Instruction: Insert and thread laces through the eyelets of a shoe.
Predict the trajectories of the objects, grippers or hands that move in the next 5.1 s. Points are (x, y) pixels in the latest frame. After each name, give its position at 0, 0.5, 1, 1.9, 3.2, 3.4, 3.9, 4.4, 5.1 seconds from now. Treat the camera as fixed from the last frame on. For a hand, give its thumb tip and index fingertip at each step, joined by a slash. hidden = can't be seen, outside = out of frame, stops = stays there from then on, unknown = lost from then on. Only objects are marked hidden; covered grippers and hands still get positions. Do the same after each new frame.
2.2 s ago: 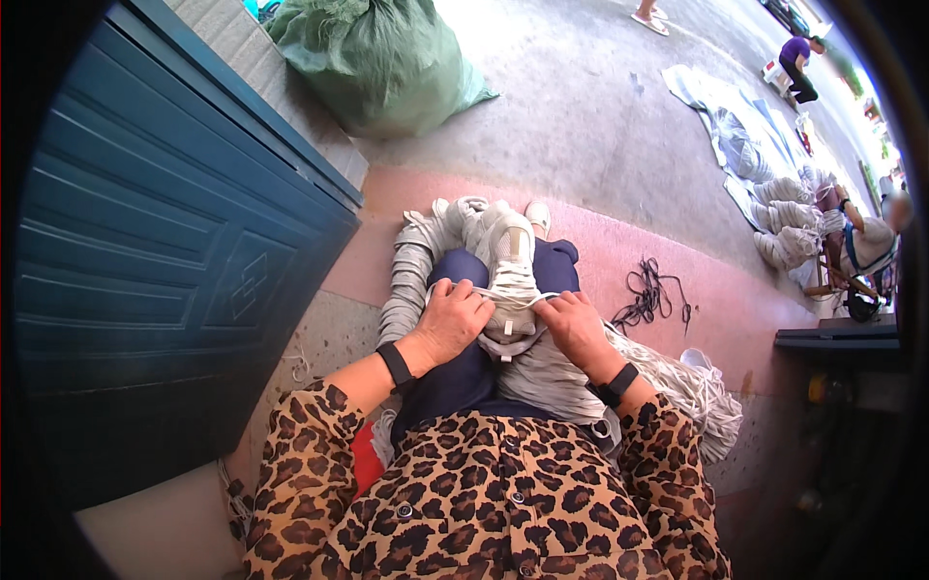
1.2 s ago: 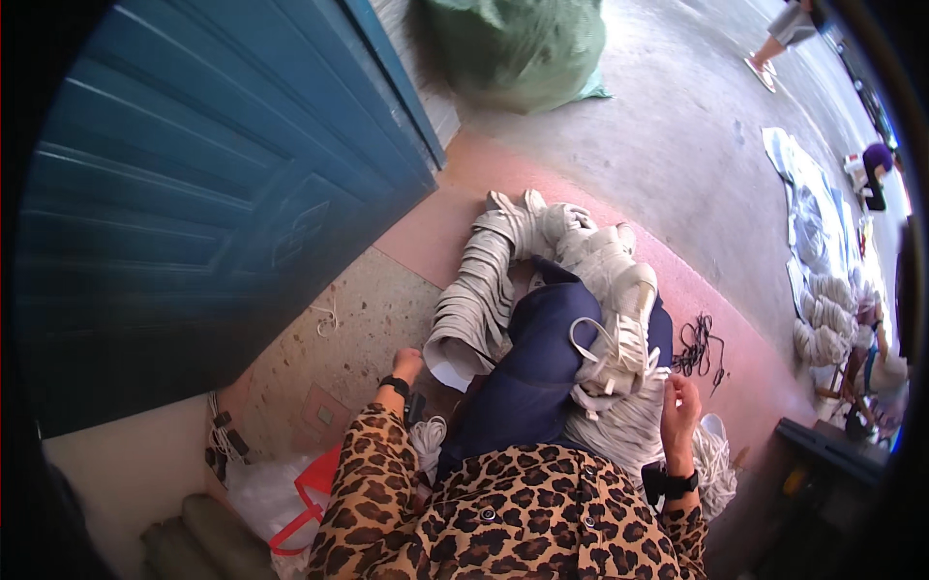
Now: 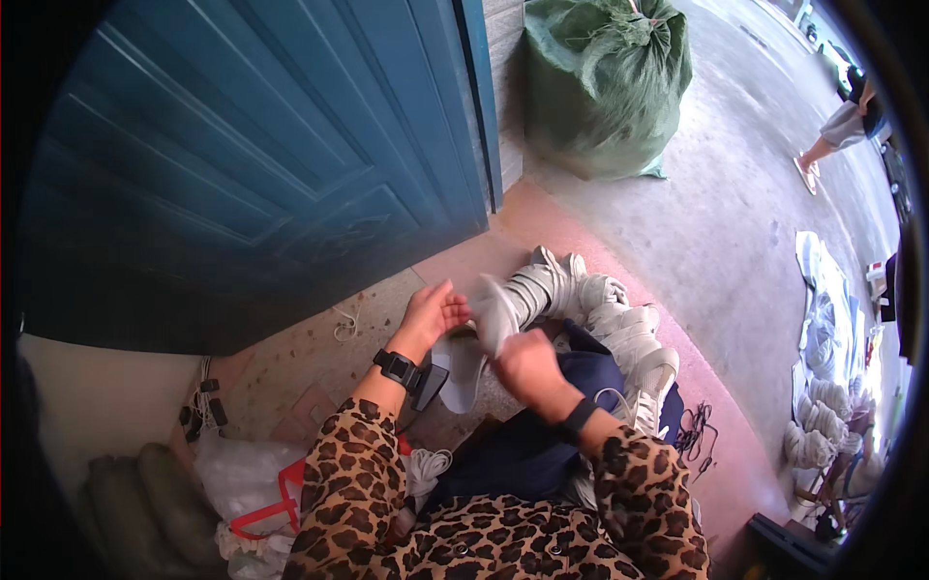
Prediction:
white mesh shoe upper: (493, 315) (595, 323) (632, 386) (636, 388) (622, 408) (621, 406) (615, 408) (605, 406) (613, 405)
white mesh shoe upper: (462, 362) (507, 348) (532, 375) (549, 420) (597, 514) (582, 493) (559, 470) (530, 517) (679, 528)
left hand: (448, 287)/(454, 291) (518, 336)/(520, 317) (516, 287)/(500, 310) (560, 374)/(547, 373) (568, 464)/(572, 444) (579, 485)/(588, 454) (520, 464)/(537, 451) (502, 479)/(490, 474) (639, 405)/(652, 398)
right hand: (493, 363)/(506, 359) (561, 352)/(566, 343) (643, 431)/(636, 409) (640, 419)/(641, 393) (651, 414)/(643, 404) (656, 408)/(651, 397) (642, 411)/(642, 396) (629, 416)/(641, 401) (646, 409)/(650, 397)

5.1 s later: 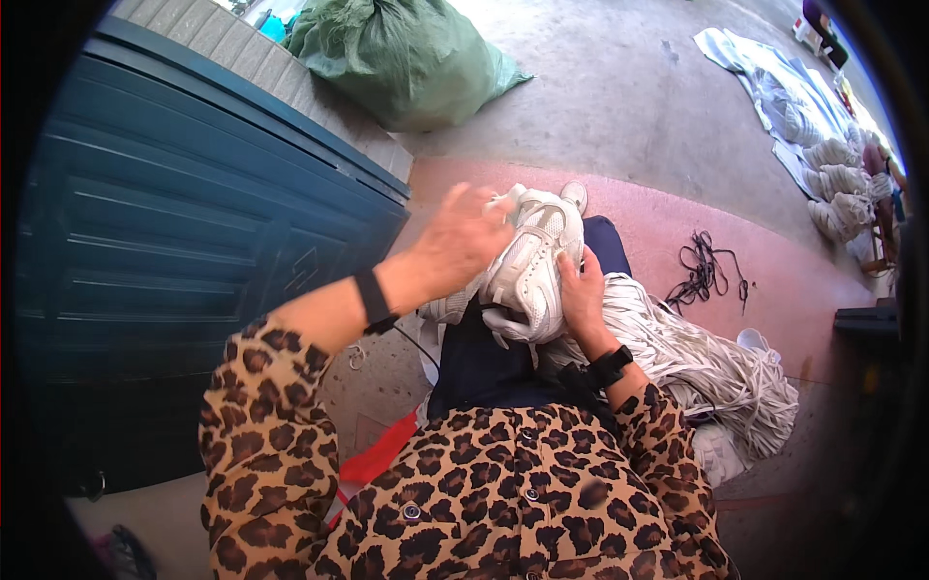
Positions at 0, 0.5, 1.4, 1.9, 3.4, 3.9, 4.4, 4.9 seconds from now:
white mesh shoe upper: (531, 270) (540, 268) (534, 268) (537, 263) (548, 253) (549, 253) (548, 259) (538, 260)
white mesh shoe upper: (456, 294) (458, 264) (445, 255) stops
left hand: (493, 243)/(504, 230) (479, 295)/(498, 267) (488, 307)/(494, 292) (503, 283)/(504, 282) (554, 314)/(557, 309) (548, 284)/(567, 267) (528, 290)/(540, 266) (511, 288)/(495, 274)
right hand: (563, 255)/(567, 244) (571, 255)/(581, 240) (572, 249)/(574, 234) (575, 250)/(582, 240) (558, 322)/(563, 311) (561, 318)/(570, 312) (553, 329)/(561, 322) (551, 332)/(544, 315)

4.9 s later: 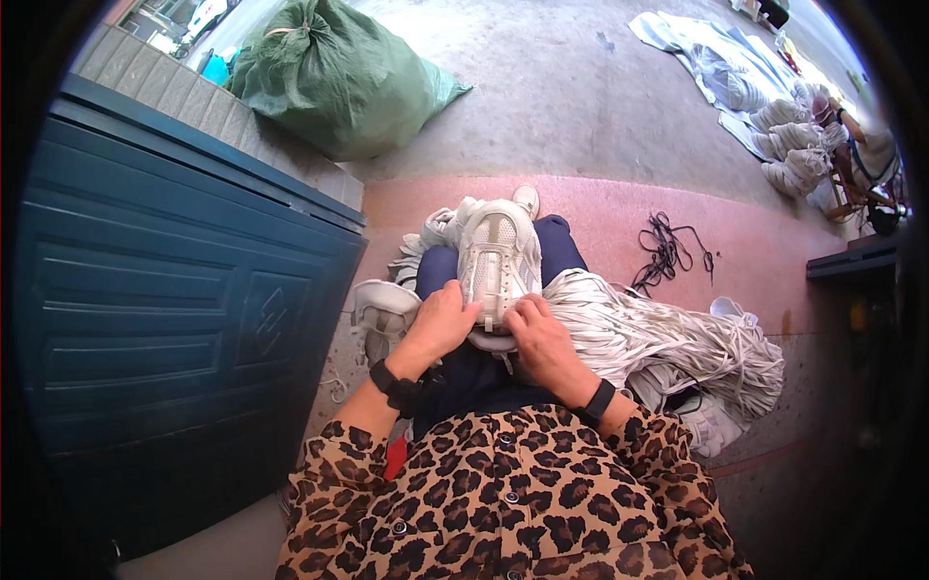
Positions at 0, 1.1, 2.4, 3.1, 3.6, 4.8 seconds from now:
left hand: (476, 301)/(459, 290) (502, 256)/(496, 253) (472, 264)/(459, 256) (473, 299)/(463, 302) (479, 314)/(466, 309) (494, 318)/(500, 297)
right hand: (522, 337)/(512, 322) (525, 325)/(514, 297) (542, 327)/(537, 294) (538, 294)/(532, 268) (534, 304)/(531, 280) (567, 293)/(561, 278)

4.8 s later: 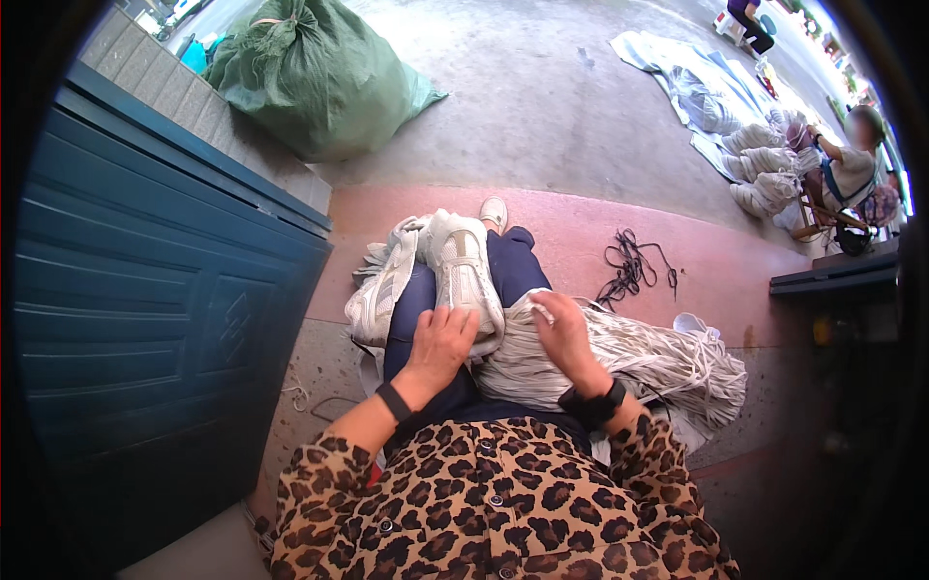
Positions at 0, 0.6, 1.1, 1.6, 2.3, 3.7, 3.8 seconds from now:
flat white shoelace: hidden (536, 295) (531, 328) (497, 295) (466, 293) (467, 267) (468, 267)
left hand: (466, 335)/(473, 315) (485, 337)/(484, 330) (515, 354)/(513, 351) (432, 320)/(441, 321) (458, 275)/(461, 288) (458, 288)/(457, 274) (457, 286)/(457, 273)
right hand: (539, 312)/(534, 298) (549, 305)/(545, 299) (553, 331)/(552, 325) (570, 273)/(576, 288) (480, 293)/(478, 295) (480, 270)/(481, 269) (481, 269)/(481, 268)

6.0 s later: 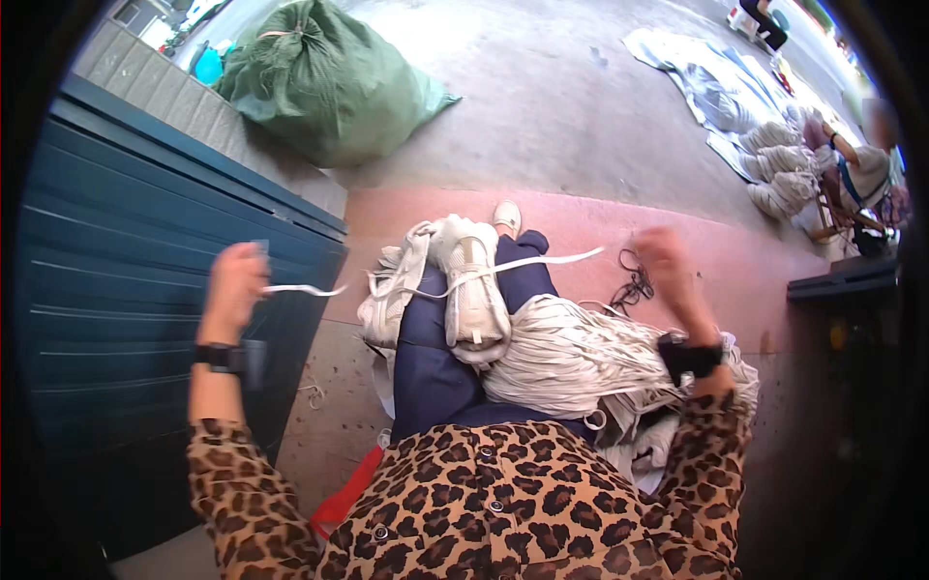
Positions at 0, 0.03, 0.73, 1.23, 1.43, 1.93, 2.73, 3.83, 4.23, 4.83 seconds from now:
left hand: (241, 260)/(246, 259) (297, 262)/(299, 254) (483, 271)/(489, 273) (478, 275)/(481, 279) (478, 273)/(480, 277) (482, 284)/(474, 283) (462, 309)/(455, 309) (451, 275)/(447, 275) (457, 275)/(452, 276) (451, 294)/(451, 279)
right hand: (669, 257)/(659, 254) (608, 262)/(596, 256) (498, 275)/(498, 276) (488, 279)/(491, 276) (485, 279)/(490, 274) (492, 285)/(497, 280) (478, 308)/(477, 293) (471, 267)/(481, 266) (492, 230)/(495, 255) (464, 288)/(473, 289)

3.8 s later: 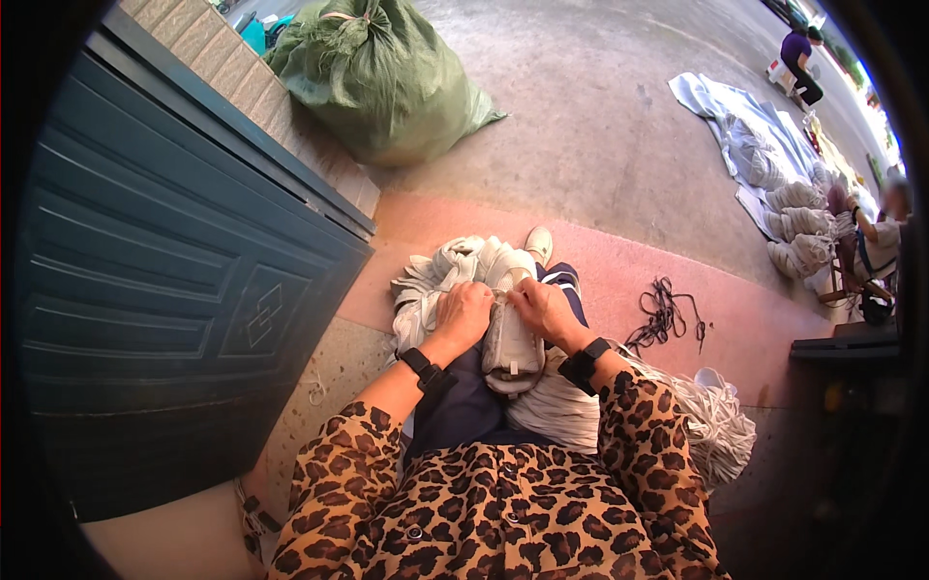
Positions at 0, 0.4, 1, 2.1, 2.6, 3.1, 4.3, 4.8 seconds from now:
flat white shoelace: (502, 296) (518, 298) (502, 303) (528, 314) (508, 309) (522, 303) (610, 267) (601, 287)
left hand: (491, 299)/(487, 298) (498, 300)/(492, 300) (487, 317)/(490, 302) (576, 376)/(577, 376) (513, 324)/(515, 322) (504, 298)/(500, 290) (537, 298)/(524, 281) (542, 289)/(539, 288)
right hand: (513, 295)/(522, 295) (541, 262)/(539, 287) (502, 314)/(511, 316) (557, 325)/(545, 326) (517, 317)/(505, 311) (562, 278)/(542, 283) unknown

